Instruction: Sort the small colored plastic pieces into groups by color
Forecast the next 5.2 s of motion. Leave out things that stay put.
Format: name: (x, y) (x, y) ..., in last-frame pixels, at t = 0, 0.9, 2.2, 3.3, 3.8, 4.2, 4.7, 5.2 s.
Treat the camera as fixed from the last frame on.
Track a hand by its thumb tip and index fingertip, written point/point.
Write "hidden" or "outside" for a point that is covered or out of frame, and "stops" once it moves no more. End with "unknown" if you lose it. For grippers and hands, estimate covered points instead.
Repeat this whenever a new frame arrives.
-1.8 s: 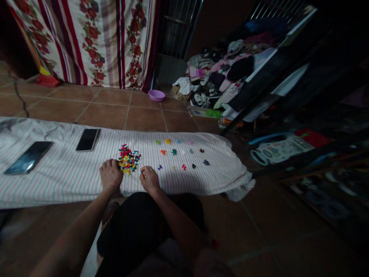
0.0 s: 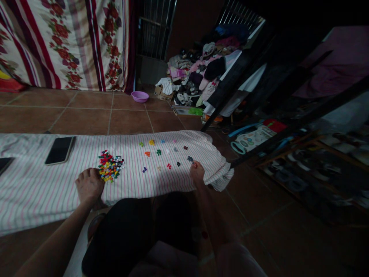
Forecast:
small dark gray plastic piece: hidden hidden hidden (120, 172) (128, 180) (158, 172) (188, 164) (192, 161)
right hand: (194, 166)/(192, 162) (193, 167)/(189, 162) (123, 172)/(119, 169) (122, 172)/(120, 173) (129, 183)/(126, 180) (158, 175)/(157, 174) (190, 167)/(188, 165) (193, 165)/(192, 161)

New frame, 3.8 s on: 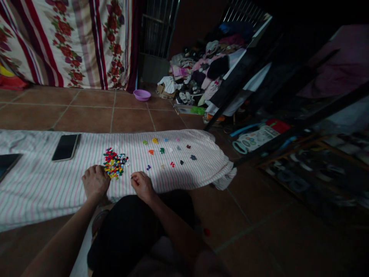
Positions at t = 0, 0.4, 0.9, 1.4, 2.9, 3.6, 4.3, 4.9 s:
small dark gray plastic piece: (132, 177) (162, 170) (191, 163) (195, 160) (195, 159) hidden hidden hidden
right hand: (134, 180)/(130, 177) (162, 173)/(160, 172) (193, 166)/(191, 163) (196, 163)/(195, 160) (198, 167)/(195, 161) (155, 167)/(150, 163) (122, 167)/(115, 163) (122, 166)/(120, 164)

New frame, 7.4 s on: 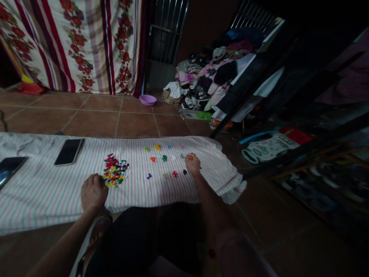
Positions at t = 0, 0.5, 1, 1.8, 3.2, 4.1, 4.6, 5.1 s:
small white plastic piece: hidden hidden hidden hidden (133, 173) (176, 158) (177, 157) (173, 157)

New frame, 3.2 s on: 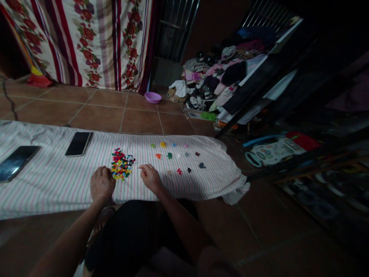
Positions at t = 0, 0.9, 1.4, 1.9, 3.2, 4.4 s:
small white plastic piece: (140, 168) (181, 156) (181, 156) (178, 155) (179, 155) hidden
right hand: (143, 172)/(138, 169) (183, 161)/(180, 156) (184, 160)/(181, 156) (178, 157)/(177, 153) (179, 157)/(178, 153) (149, 162)/(146, 160)

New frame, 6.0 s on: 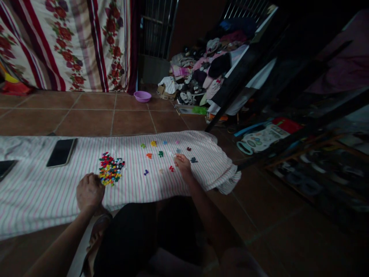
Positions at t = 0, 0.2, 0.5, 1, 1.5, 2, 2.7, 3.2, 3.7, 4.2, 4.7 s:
small white plastic piece: hidden hidden hidden hidden hidden hidden hidden (124, 167) (132, 165) (156, 157) (173, 153)

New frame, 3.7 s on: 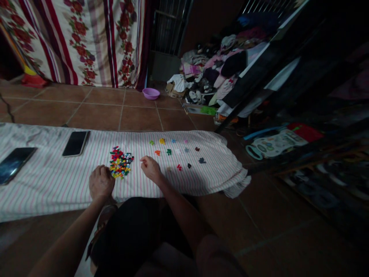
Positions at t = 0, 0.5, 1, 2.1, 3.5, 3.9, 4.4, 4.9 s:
small white plastic piece: (141, 161) (164, 155) (181, 152) (181, 151) hidden hidden hidden hidden
right hand: (144, 164)/(140, 161) (166, 158)/(163, 155) (183, 154)/(180, 152) (184, 153)/(181, 150) (182, 156)/(179, 152) (185, 156)/(182, 152) (198, 165)/(195, 161) (198, 167)/(195, 165)

